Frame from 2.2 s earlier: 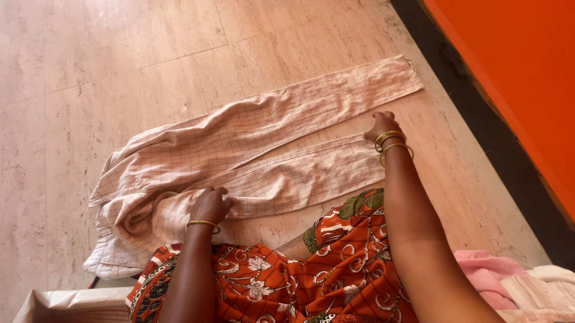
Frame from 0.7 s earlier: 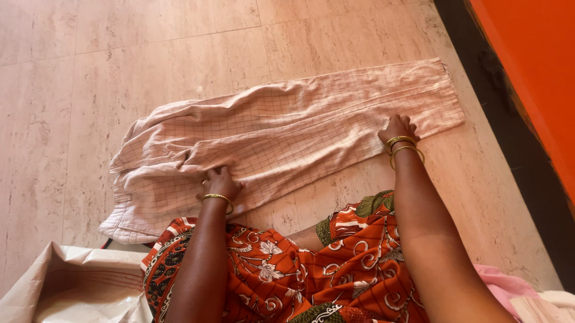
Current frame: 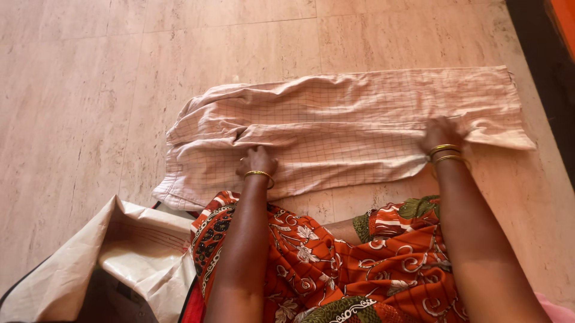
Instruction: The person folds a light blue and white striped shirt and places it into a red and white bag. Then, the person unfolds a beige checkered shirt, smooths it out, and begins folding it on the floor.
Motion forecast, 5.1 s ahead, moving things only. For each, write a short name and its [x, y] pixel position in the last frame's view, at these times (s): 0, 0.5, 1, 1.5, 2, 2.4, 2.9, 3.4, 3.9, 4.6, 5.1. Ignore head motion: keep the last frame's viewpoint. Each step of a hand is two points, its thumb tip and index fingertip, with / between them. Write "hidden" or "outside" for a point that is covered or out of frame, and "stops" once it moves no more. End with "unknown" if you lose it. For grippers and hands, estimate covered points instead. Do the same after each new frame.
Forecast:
beige checkered trousers: [323, 132] [326, 131] [365, 133] [373, 127] [383, 135] [387, 140] [389, 138] [387, 152] [375, 156] [373, 156] [372, 160]
left hand: [278, 159]/[261, 149] [283, 164]/[270, 156] [282, 163]/[265, 146] [289, 173]/[280, 145] [297, 163]/[286, 170] [287, 160]/[269, 129] [296, 168]/[282, 166] [301, 183]/[301, 171] [307, 201]/[309, 187] [308, 195]/[306, 185] [290, 176]/[289, 178]
right hand: [418, 144]/[425, 129] [352, 145]/[360, 117] [417, 147]/[425, 120] [341, 158]/[335, 130] [391, 162]/[384, 156] [332, 170]/[328, 150] [365, 190]/[355, 182] [315, 196]/[311, 168] [310, 199]/[302, 179] [308, 194]/[303, 186] [305, 205]/[303, 194]

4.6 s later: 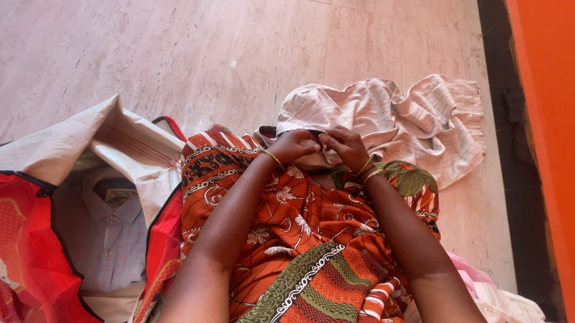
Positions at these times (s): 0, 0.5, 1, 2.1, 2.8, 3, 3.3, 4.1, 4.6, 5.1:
left hand: [318, 148]/[316, 143] [309, 127]/[303, 134] [316, 146]/[309, 140] [282, 101]/[278, 104] [316, 138]/[309, 127] [318, 147]/[317, 144] [311, 137]/[316, 135] [314, 131]/[308, 146] [311, 124]/[304, 137] [314, 129]/[314, 146]
right hand: [324, 140]/[320, 135] [316, 152]/[315, 144] [315, 150]/[317, 144] [322, 136]/[325, 138] [322, 142]/[322, 141] [324, 141]/[322, 140] [329, 137]/[328, 127] [314, 145]/[321, 146] [315, 139]/[319, 143] [318, 139]/[318, 132]

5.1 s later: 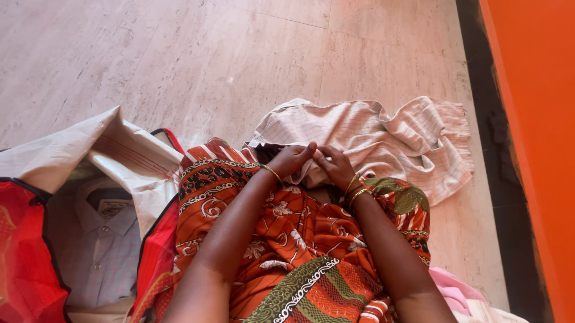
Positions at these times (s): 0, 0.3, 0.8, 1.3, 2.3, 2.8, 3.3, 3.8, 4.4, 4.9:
beige checkered trousers: [370, 142] [384, 143] [384, 144] [389, 149] [407, 157] [412, 161] [411, 162] stops
left hand: [312, 146]/[312, 162] [316, 156]/[305, 145] [307, 166]/[296, 165] [302, 147]/[298, 145] [315, 163]/[319, 143] [322, 166]/[328, 143] [327, 171]/[329, 140] [324, 169]/[330, 144] [324, 177]/[328, 143] [319, 165]/[322, 138]
right hand: [316, 155]/[315, 148] [349, 142]/[354, 133] [333, 149]/[337, 140] [321, 157]/[320, 148] [345, 152]/[345, 151] [324, 169]/[329, 161] [335, 164]/[331, 158] [331, 168]/[329, 158] [337, 160]/[344, 162] [322, 173]/[329, 159]

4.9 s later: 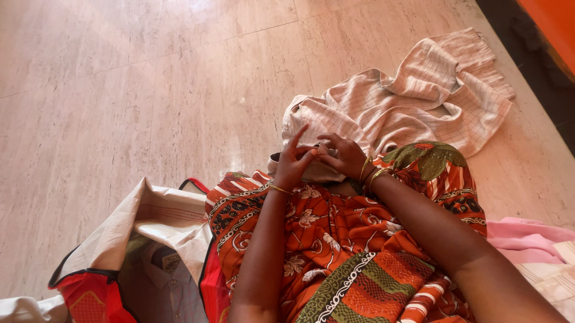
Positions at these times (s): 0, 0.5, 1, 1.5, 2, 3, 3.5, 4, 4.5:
beige checkered trousers: [395, 108] [406, 99] [400, 97] [393, 103] [385, 112] [348, 118] [330, 116] [316, 101] [299, 104]
left hand: [313, 152]/[304, 126] [314, 150]/[309, 159] [319, 153]/[326, 150] [327, 172]/[314, 154] [274, 156]/[277, 140] [211, 132]/[201, 130] [178, 144]/[169, 146] [192, 121]/[177, 118] [145, 142]/[123, 151]
right hand: [320, 156]/[320, 141] [428, 88]/[434, 83] [388, 126]/[375, 122] [402, 119]/[396, 107] [429, 102]/[434, 91] [378, 114]/[379, 108] [397, 111]/[401, 106] [403, 94]/[409, 95] [424, 84]/[428, 72]

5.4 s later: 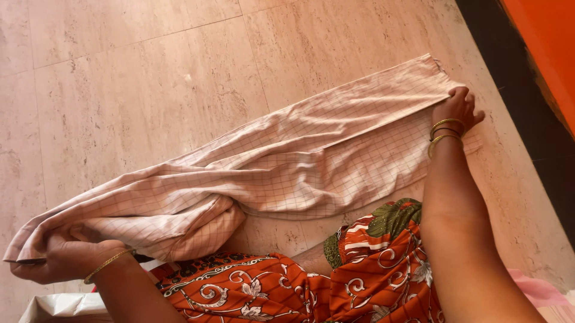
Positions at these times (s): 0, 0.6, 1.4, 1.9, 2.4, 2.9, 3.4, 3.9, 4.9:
beige checkered trousers: [265, 166] [270, 165] [273, 182] [246, 172] [280, 149] [284, 147] [291, 175] [287, 179] [282, 178]
left hand: [48, 235]/[23, 242] [77, 192]/[48, 204] [47, 206]/[49, 221] outside [129, 149]/[94, 149] [238, 203]/[226, 189] [234, 185]/[240, 156] [257, 190]/[264, 188] [199, 180]/[195, 176]
right hand: [448, 103]/[451, 93] [471, 104]/[472, 97] [536, 122]/[532, 122] [549, 119]/[558, 115] [460, 98]/[497, 81] [349, 153]/[343, 138] [319, 167]/[321, 158] [315, 187]/[309, 167] [339, 165]/[341, 162]

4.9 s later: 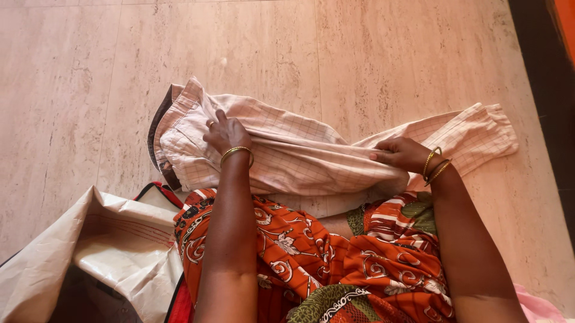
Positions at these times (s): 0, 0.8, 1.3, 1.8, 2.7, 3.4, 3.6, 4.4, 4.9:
beige checkered trousers: [314, 154] [327, 150] [314, 133] [340, 138] [310, 139] [305, 142] [303, 146] [325, 150] [325, 148]
left hand: [237, 134]/[233, 130] [236, 126]/[208, 113] [221, 86]/[198, 77] [281, 167]/[259, 143] [217, 145]/[213, 141] [242, 170]/[212, 158] [251, 182]/[234, 168] [274, 185]/[263, 166] [268, 172]/[246, 146]
right hand: [373, 156]/[374, 156] [407, 119]/[412, 111] [377, 112]/[381, 104] [375, 132]/[380, 121] [372, 163]/[365, 154] [353, 163]/[346, 141] [350, 172]/[339, 161] [349, 188]/[343, 161] [343, 180]/[338, 167]

